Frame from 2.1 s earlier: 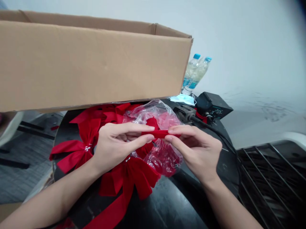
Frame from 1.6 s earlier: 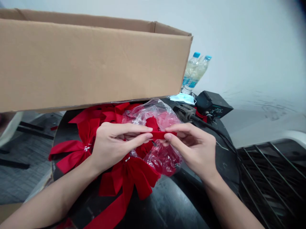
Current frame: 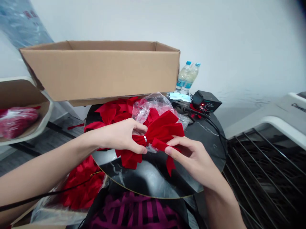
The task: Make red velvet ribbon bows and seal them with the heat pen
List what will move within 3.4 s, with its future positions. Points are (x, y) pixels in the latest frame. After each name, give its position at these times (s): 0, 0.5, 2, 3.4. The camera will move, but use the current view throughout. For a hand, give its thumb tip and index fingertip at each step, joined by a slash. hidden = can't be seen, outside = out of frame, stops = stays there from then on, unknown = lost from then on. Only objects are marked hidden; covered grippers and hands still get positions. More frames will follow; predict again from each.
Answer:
red velvet bow: (145, 139) (158, 131) (161, 126) (166, 129)
short red velvet strip: (163, 146) (173, 138) (161, 130) (166, 133)
left hand: (147, 150)/(149, 147) (156, 128)/(159, 136) (160, 124)/(155, 128) (164, 133)/(164, 132)
right hand: (165, 147)/(164, 148) (176, 137)/(174, 140) (165, 133)/(167, 137) (170, 137)/(173, 138)

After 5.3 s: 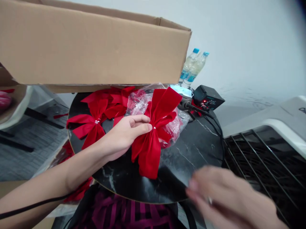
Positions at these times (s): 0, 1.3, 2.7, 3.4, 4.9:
red velvet bow: (154, 128) (152, 148) (153, 127) (155, 127) (159, 121)
short red velvet strip: (154, 128) (154, 142) (153, 127) (156, 127) (160, 120)
left hand: (156, 127)/(152, 123) (156, 145)/(155, 125) (154, 128)/(151, 111) (156, 126)/(149, 110) (160, 121)/(160, 116)
right hand: (186, 182)/(185, 173) (161, 145)/(158, 142) (165, 139)/(164, 133) (158, 136)/(156, 139) (191, 106)/(195, 104)

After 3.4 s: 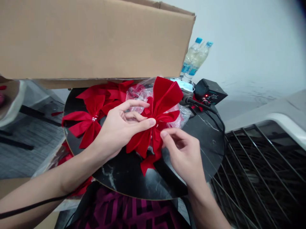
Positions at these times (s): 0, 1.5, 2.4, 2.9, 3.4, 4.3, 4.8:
red velvet bow: (156, 124) (160, 117) (157, 120) stops
short red velvet strip: (156, 123) (160, 116) (157, 119) stops
black heat pen: (198, 104) (202, 104) (205, 132) (200, 131) (198, 128) (195, 131) (194, 133)
left hand: (157, 122)/(149, 105) (160, 117)/(161, 111) (157, 120)/(158, 114) stops
right hand: (159, 133)/(157, 136) (192, 101)/(197, 98) (189, 132)/(195, 127) (184, 132)/(192, 129) (184, 130)/(188, 125) (184, 135)/(186, 126) (179, 135)/(182, 130)

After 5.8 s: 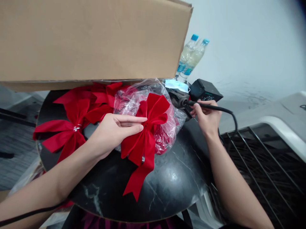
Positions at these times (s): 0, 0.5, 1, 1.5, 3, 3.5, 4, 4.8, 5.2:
red velvet bow: (147, 126) (150, 130) (152, 134) (152, 144) (48, 187) outside hidden hidden hidden
short red velvet strip: (146, 125) (149, 129) (152, 133) (153, 144) (47, 188) outside hidden hidden hidden
black heat pen: (203, 106) (196, 103) (194, 107) stops
red velvet bow: (76, 128) (76, 128) (76, 128) (76, 128) (76, 128) (76, 128) (73, 130) (53, 126) (119, 132)
left hand: (147, 126)/(146, 118) (150, 132)/(150, 122) (152, 139)/(149, 120) (152, 145)/(149, 138) (16, 195)/(55, 141) outside unknown
right hand: (195, 104)/(199, 103) (185, 104)/(186, 105) (166, 138)/(162, 133) (167, 143)/(161, 142) (100, 196)/(113, 184) unknown

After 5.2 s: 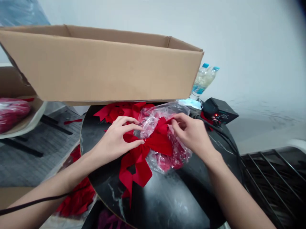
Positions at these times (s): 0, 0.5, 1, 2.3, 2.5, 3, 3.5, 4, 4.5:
red velvet bow: (145, 142) (147, 149) (147, 149) (147, 149) (147, 149) (142, 146) (148, 154) (165, 168) (165, 155)
short red velvet strip: (169, 122) (176, 130) (171, 131) (170, 132) (171, 134) (177, 155) (158, 168) (179, 172) (168, 160)
left hand: (145, 141)/(145, 132) (169, 134)/(173, 127) (167, 130)/(167, 128) (163, 132)/(163, 126) (163, 135)/(165, 130) (141, 148)/(141, 138) (149, 163)/(149, 149) (167, 163)/(158, 161) (166, 148)/(158, 151)
right hand: (172, 122)/(169, 122) (187, 135)/(183, 130) (178, 133)/(178, 130) (176, 134)/(177, 128) (172, 139)/(172, 127) (172, 154)/(171, 157) (162, 169)/(165, 174) (183, 171)/(182, 173) (174, 168)/(172, 169)

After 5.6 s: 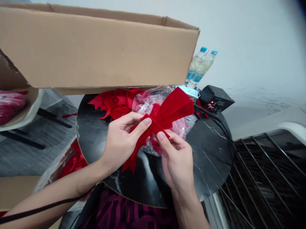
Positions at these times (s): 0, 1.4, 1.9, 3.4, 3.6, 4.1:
red velvet bow: (155, 125) (159, 125) (163, 130) (145, 130) (144, 131) (141, 124)
short red velvet strip: (155, 128) (159, 125) (164, 133) (146, 130) (146, 130) (143, 123)
left hand: (152, 121)/(151, 123) (159, 118)/(155, 119) (166, 128)/(155, 123) (146, 130)/(141, 117) (146, 130)/(138, 117) (143, 124)/(130, 113)
right hand: (159, 132)/(159, 135) (162, 133)/(164, 143) (169, 134)/(175, 143) (160, 202)/(149, 198) (181, 179)/(163, 170) (155, 148)/(154, 141)

